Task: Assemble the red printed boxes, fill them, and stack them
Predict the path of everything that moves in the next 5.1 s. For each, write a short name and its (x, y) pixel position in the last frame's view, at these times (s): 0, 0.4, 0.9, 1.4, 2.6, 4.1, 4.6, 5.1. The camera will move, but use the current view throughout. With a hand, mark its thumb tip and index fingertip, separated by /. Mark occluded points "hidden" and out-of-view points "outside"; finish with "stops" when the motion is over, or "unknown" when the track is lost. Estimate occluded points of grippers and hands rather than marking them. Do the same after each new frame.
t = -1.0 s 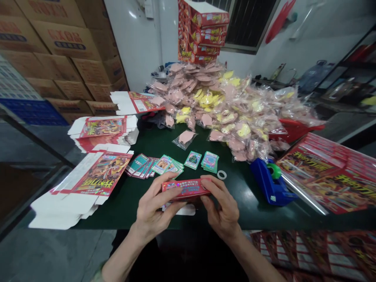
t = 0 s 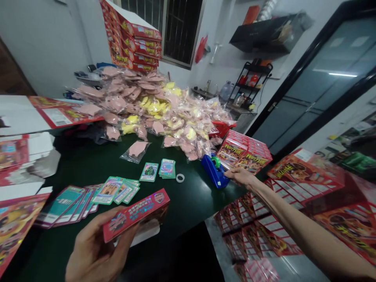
red printed box: (137, 218) (137, 218) (139, 219) (142, 221) (127, 226) hidden hidden (142, 236)
pink toy in clear bag: hidden hidden hidden hidden hidden hidden (109, 106) (132, 180)
left hand: (134, 219)/(122, 210) (135, 222)/(121, 210) (133, 221)/(114, 213) (134, 225)/(117, 215) (116, 231)/(118, 210) unknown
right hand: (223, 171)/(226, 176) (228, 173)/(230, 178) (228, 184)/(229, 187) (163, 226)/(185, 178) unknown

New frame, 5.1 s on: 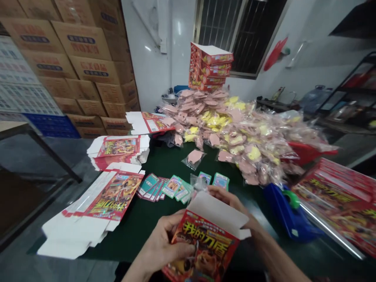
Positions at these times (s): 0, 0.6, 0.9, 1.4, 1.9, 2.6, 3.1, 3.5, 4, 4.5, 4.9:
red printed box: (207, 241) (202, 241) (201, 245) (185, 229) (183, 234) (159, 231) (148, 233) (148, 237) (148, 240) stops
pink toy in clear bag: (200, 185) (247, 204) (227, 222) (193, 231) (184, 233) (153, 229) (143, 233) (143, 238) stops
left hand: (198, 246)/(205, 221) (199, 254)/(189, 236) (202, 266)/(188, 243) (190, 243)/(178, 225) (196, 252)/(188, 224) (167, 246)/(157, 237) (154, 247)/(142, 240) unknown
right hand: (208, 212)/(207, 198) (264, 217)/(263, 203) (240, 232)/(235, 220) (227, 241)/(223, 237) (203, 240)/(195, 238) (227, 202)/(222, 194) (222, 191)/(220, 186) (222, 190)/(220, 194) (217, 174)/(209, 169) (201, 191)/(201, 182) (202, 189)/(203, 185)

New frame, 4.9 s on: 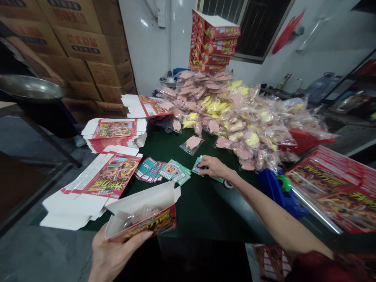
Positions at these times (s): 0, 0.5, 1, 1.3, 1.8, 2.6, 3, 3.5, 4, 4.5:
red printed box: (143, 215) (158, 209) (179, 208) (179, 208) (185, 219) (189, 217) (187, 224) (182, 207) (189, 205) (189, 203)
pink toy in clear bag: (141, 215) (156, 211) (174, 212) (174, 212) hidden hidden hidden (180, 207) (186, 203) (188, 196)
green-edged trading cards: hidden (209, 153) (191, 206) (191, 206) (205, 220) (201, 221) (196, 227) hidden hidden hidden
left hand: (148, 228)/(136, 222) (160, 222)/(151, 208) (181, 222)/(176, 211) (182, 225)/(177, 210) (187, 226)/(182, 214) (188, 226)/(186, 222) (191, 242)/(189, 220) (188, 224)/(182, 195) (174, 215)/(169, 200) (166, 203)/(173, 190)
right hand: (199, 173)/(200, 170) (213, 154)/(211, 150) (215, 203)/(195, 198) (209, 198)/(196, 192) (222, 224)/(211, 224) (222, 228)/(206, 225) (215, 228)/(200, 230) (184, 216)/(186, 207) (211, 209)/(211, 196) (209, 201)/(208, 191)

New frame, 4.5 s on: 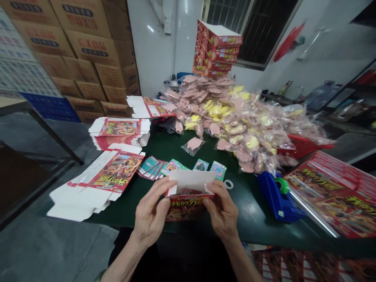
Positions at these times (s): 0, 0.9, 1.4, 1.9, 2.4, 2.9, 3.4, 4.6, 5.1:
red printed box: (189, 197) (191, 204) (187, 204) (189, 205) (192, 197) (192, 196) (192, 196) stops
left hand: (168, 197)/(174, 185) (175, 202)/(174, 195) (171, 197)/(174, 195) (185, 210)/(181, 195) (189, 200)/(185, 190) (190, 199)/(186, 189) (190, 199)/(186, 189) (189, 200)/(187, 190) (190, 205)/(188, 195)
right hand: (208, 198)/(208, 187) (212, 210)/(208, 199) (209, 209)/(199, 198) (205, 214)/(202, 203) (313, 201)/(307, 200) (294, 198)/(293, 199) (298, 194)/(296, 195) (212, 208)/(235, 180) (198, 198)/(214, 186)

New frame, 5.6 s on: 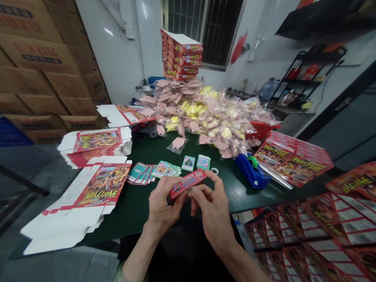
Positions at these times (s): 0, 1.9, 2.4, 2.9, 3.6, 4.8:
red printed box: (188, 186) (257, 189) (347, 119) (318, 121) (282, 137) hidden
right hand: (194, 186)/(204, 173) (266, 201)/(261, 182) (366, 128)/outside (336, 122)/(340, 123) (292, 136)/(291, 130) (285, 141)/(282, 137)

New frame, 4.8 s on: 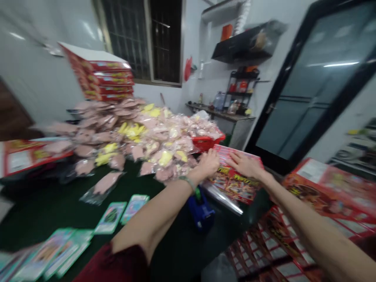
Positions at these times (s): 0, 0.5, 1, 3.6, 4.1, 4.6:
left hand: (221, 170)/(222, 157) outside unknown

